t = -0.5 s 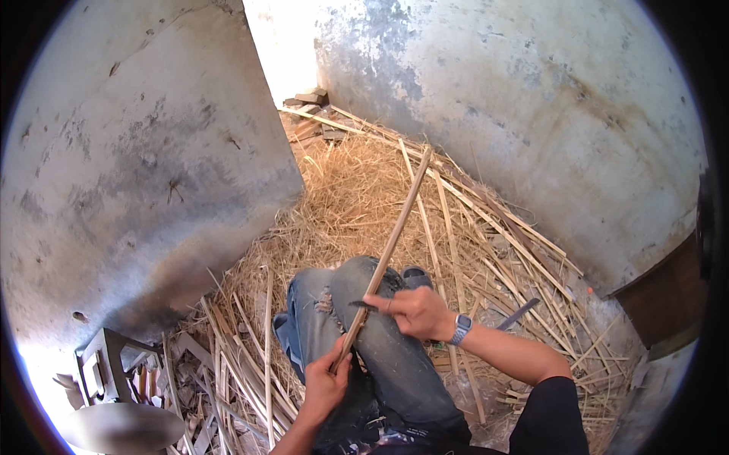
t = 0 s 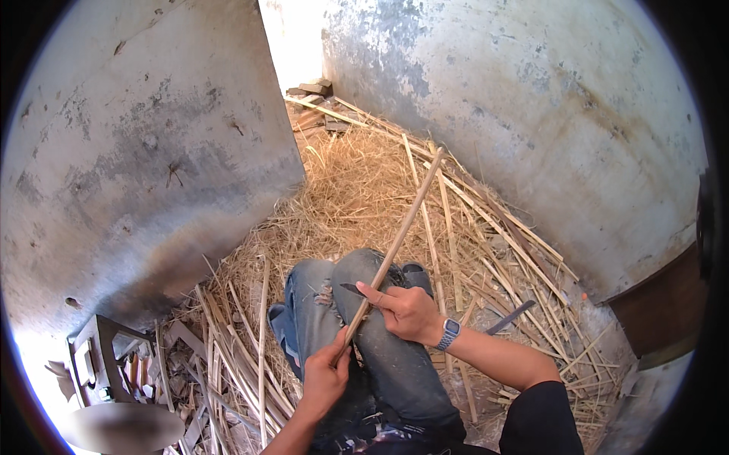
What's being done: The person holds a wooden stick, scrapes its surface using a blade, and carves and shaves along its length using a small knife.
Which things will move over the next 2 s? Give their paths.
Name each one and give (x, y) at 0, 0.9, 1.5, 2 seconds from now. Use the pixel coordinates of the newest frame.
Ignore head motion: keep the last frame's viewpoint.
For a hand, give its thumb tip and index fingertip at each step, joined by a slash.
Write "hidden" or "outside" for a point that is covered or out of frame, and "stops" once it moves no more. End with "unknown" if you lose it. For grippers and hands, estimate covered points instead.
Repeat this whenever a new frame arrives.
small knife with dark blade: (366, 293) (389, 284) (388, 286) (360, 318)
right hand: (391, 294)/(364, 275) (398, 287)/(376, 264) (386, 296)/(380, 267) (371, 321)/(355, 300)

